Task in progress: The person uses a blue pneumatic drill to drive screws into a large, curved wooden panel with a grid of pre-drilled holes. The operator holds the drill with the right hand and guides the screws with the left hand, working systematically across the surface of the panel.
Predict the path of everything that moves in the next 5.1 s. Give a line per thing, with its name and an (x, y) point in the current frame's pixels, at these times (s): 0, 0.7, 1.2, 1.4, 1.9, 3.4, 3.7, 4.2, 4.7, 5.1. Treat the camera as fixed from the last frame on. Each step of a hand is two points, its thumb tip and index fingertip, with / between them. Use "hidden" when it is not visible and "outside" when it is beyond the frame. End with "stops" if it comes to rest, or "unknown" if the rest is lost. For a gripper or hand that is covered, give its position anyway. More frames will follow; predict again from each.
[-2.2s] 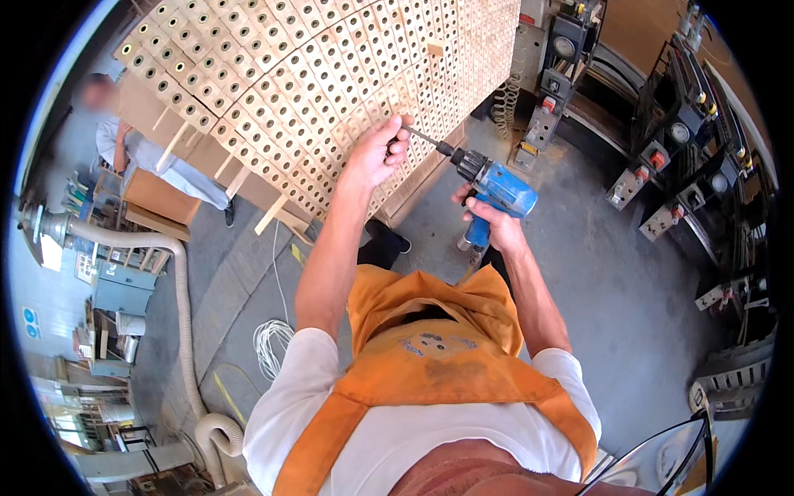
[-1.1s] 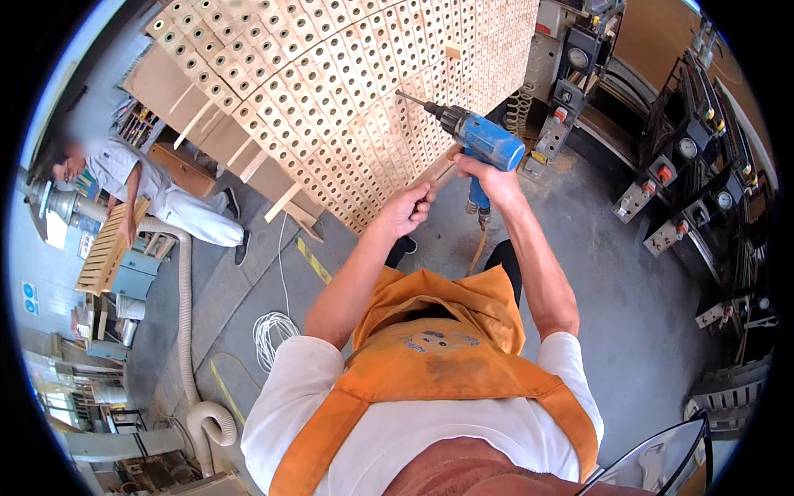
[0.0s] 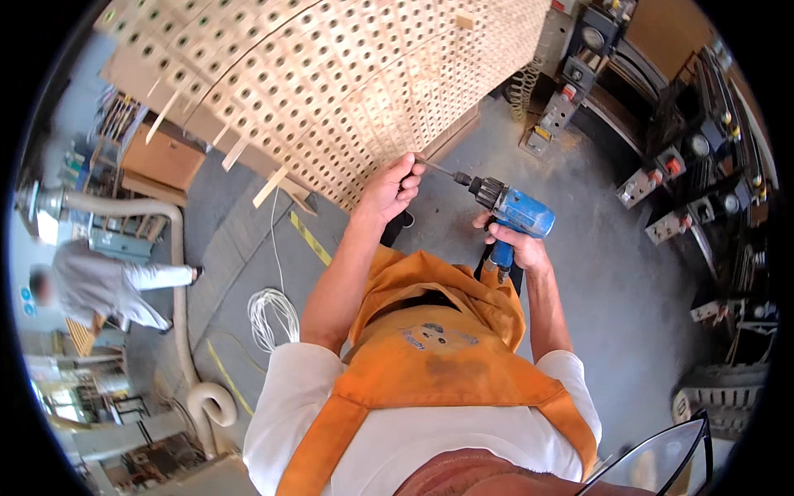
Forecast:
blue pneumatic drill: (515, 210) (515, 161) (514, 129) (510, 123) (517, 134) (508, 138) (505, 136) (515, 153) (532, 174) (511, 150)
handful of brass screw inserts: (403, 185) (412, 106) (420, 150) (427, 207) (435, 239) (425, 151) (426, 194) (402, 150) (420, 133) (417, 117)
left hand: (408, 155)/(421, 159) (416, 78)/(431, 76) (417, 122)/(432, 125) (427, 187)/(432, 187) (446, 215)/(453, 223) (428, 129)/(438, 132) (436, 173)/(445, 177) (408, 120)/(419, 122) (427, 105)/(436, 112) (419, 92)/(427, 84)
right hand: (491, 228)/(487, 209) (485, 168)/(482, 154) (482, 143)/(481, 131) (477, 138)/(475, 124) (487, 147)/(486, 131) (479, 152)/(477, 139) (477, 150)/(475, 138) (487, 167)/(486, 150) (504, 188)/(499, 176) (480, 159)/(478, 148)

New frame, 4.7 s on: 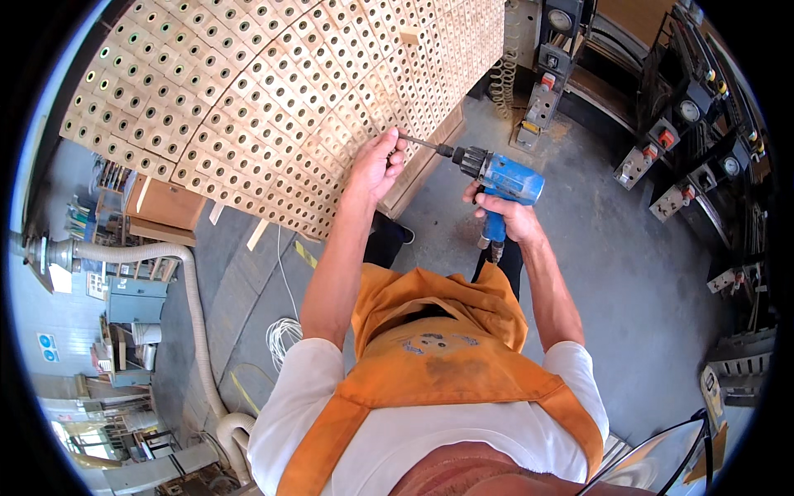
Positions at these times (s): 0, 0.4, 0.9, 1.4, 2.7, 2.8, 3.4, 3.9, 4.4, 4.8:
blue pneumatic drill: (506, 177) (481, 157) (472, 149) (501, 172) (468, 157) (481, 160) (504, 201) (458, 234) (423, 273) (450, 280)
handful of brass screw inserts: (391, 156) (385, 141) (407, 209) (384, 179) hidden hidden hidden hidden hidden hidden
left hand: (392, 128)/(403, 133) (383, 116)/(389, 107) (409, 184)/(421, 189) (385, 153)/(396, 150) (421, 222)/(430, 220) (431, 229)/(436, 227) (385, 240)/(392, 239) (415, 272)/(424, 271) (340, 271)/(349, 269) (352, 262)/(363, 261)
right hand: (479, 197)/(474, 185) (450, 173)/(448, 161) (445, 169)/(446, 160) (474, 190)/(469, 179) (447, 176)/(447, 169) (457, 179)/(456, 171) (481, 217)/(478, 207) (435, 254)/(434, 240) (415, 296)/(410, 282) (438, 302)/(436, 292)

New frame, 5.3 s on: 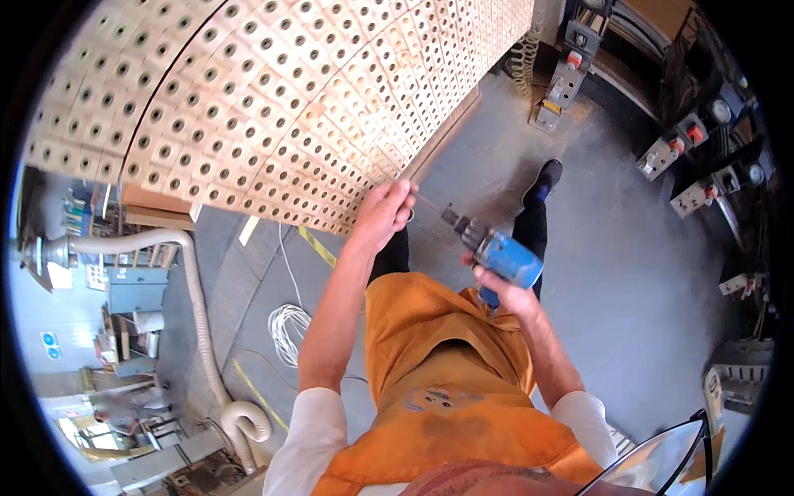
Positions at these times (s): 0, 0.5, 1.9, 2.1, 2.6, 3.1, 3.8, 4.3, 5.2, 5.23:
blue pneumatic drill: (504, 255) (514, 182) (548, 177) (532, 172) (518, 142) (517, 137) (536, 160) (529, 135) (539, 137) (539, 139)
handful of brass screw inserts: hidden (405, 131) (416, 140) hidden hidden hidden (426, 109) hidden hidden hidden
left hand: (405, 183)/(415, 191) (400, 105)/(415, 95) (420, 109)/(430, 114) (417, 91)/(429, 95) (438, 146)/(449, 141) (423, 147)/(437, 157) (421, 83)/(436, 86) (434, 121)/(439, 107) (445, 257)/(453, 265) (444, 258)/(452, 267)
right hand: (474, 271)/(471, 252) (477, 191)/(473, 179) (517, 193)/(509, 178) (500, 184)/(495, 171) (487, 157)/(483, 145) (485, 153)/(482, 142) (506, 172)/(502, 160) (500, 147)/(495, 137) (507, 148)/(501, 137) (508, 151)/(501, 139)

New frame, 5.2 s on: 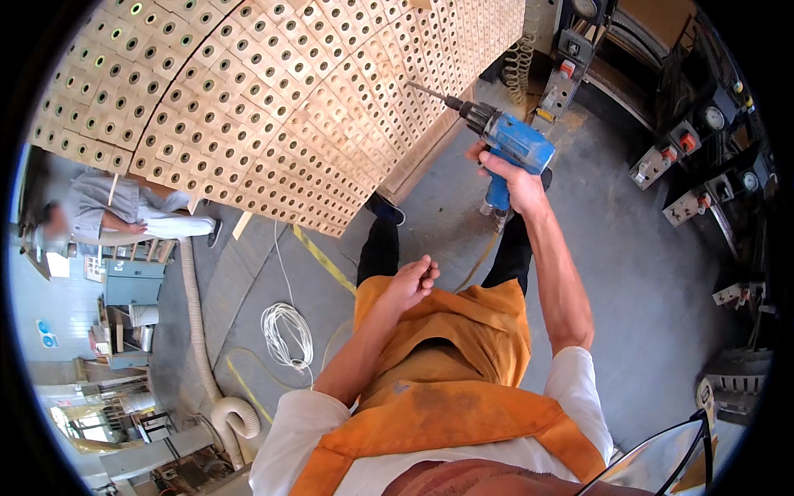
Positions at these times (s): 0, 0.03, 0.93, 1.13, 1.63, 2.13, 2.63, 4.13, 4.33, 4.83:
blue pneumatic drill: (515, 141) (515, 144) (497, 135) (492, 140) (524, 177) (500, 154) (492, 131) (540, 156) (538, 156) (506, 122)
left hand: (427, 257)/(435, 266) (426, 259)/(434, 268) (431, 260)/(440, 269) (423, 237)/(434, 239) (387, 118)/(404, 122) (390, 88)/(404, 87) (411, 143)/(424, 148) (402, 95)/(417, 104) (411, 84)/(426, 92) (418, 104)/(432, 105)
right hand: (482, 153)/(478, 142) (483, 155)/(478, 143) (466, 156)/(463, 145) (466, 157)/(462, 144) (494, 196)/(488, 180) (469, 168)/(465, 155) (461, 148)/(461, 139) (508, 175)/(499, 158) (503, 168)/(497, 152) (474, 139)/(472, 128)

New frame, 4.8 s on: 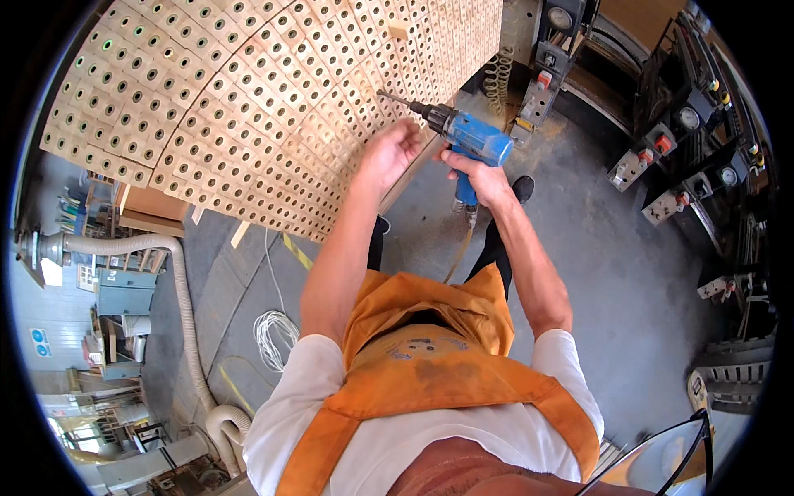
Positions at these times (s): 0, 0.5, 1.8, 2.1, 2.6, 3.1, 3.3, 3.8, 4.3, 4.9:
blue pneumatic drill: (475, 138) (478, 144) (474, 142) (468, 134) (468, 149) (481, 166) (470, 159) (458, 158) (460, 144) (466, 154)
handful of brass screw inserts: hidden hidden hidden hidden hidden hidden hidden (393, 322) (414, 325) (390, 247)
left hand: (397, 122)/(410, 123) (401, 203)/(411, 206) (374, 97)/(388, 94) (434, 261)/(431, 275) (423, 320)/(427, 313) (418, 322)/(423, 312) (418, 324)/(423, 313) (407, 304)/(417, 316) (433, 312)/(444, 319) (401, 224)/(411, 223)
right hand: (446, 154)/(444, 144) (449, 161)/(447, 150) (442, 157)/(441, 148) (439, 155)/(438, 144) (443, 165)/(442, 150) (453, 179)/(451, 167) (442, 172)/(440, 162) (430, 172)/(431, 157) (432, 162)/(432, 153) (442, 168)/(441, 154)

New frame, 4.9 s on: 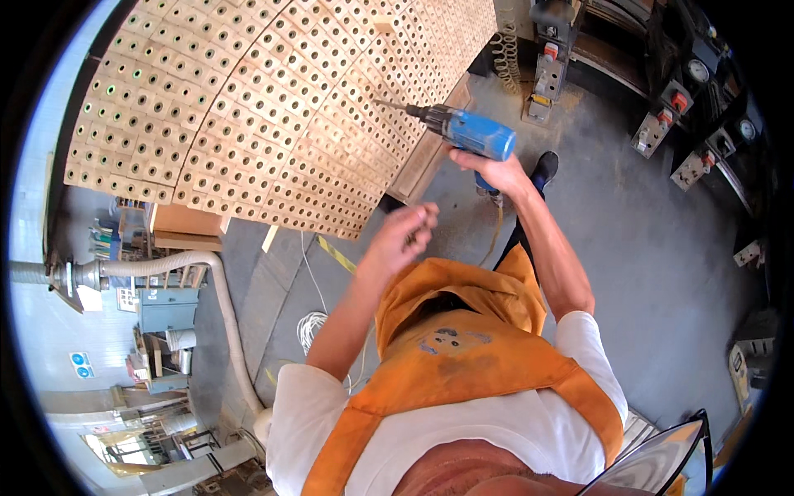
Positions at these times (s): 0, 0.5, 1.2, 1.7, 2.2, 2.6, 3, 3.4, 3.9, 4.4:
blue pneumatic drill: (475, 134) (521, 153) (486, 113) (481, 108) (505, 133) (503, 133) (476, 108) (474, 108) (495, 125) (486, 105)
handful of brass screw inserts: (413, 236) (393, 149) (392, 113) (409, 161) (381, 129) (386, 118) (390, 122) (404, 155) (374, 126) (391, 96)
left hand: (421, 211)/(432, 210) (395, 122)/(407, 124) (382, 91)/(393, 86) (407, 138)/(416, 143) (374, 103)/(388, 105) (378, 91)/(393, 92) (381, 101)/(397, 94) (402, 136)/(411, 136) (364, 99)/(379, 97) (375, 73)/(393, 70)
right hand: (453, 151)/(451, 138) (496, 175)/(488, 164) (460, 132)/(457, 123) (455, 129)/(452, 119) (478, 154)/(473, 143) (473, 155)/(469, 140) (447, 131)/(444, 119) (446, 132)/(443, 123) (469, 149)/(463, 135) (458, 127)/(456, 116)

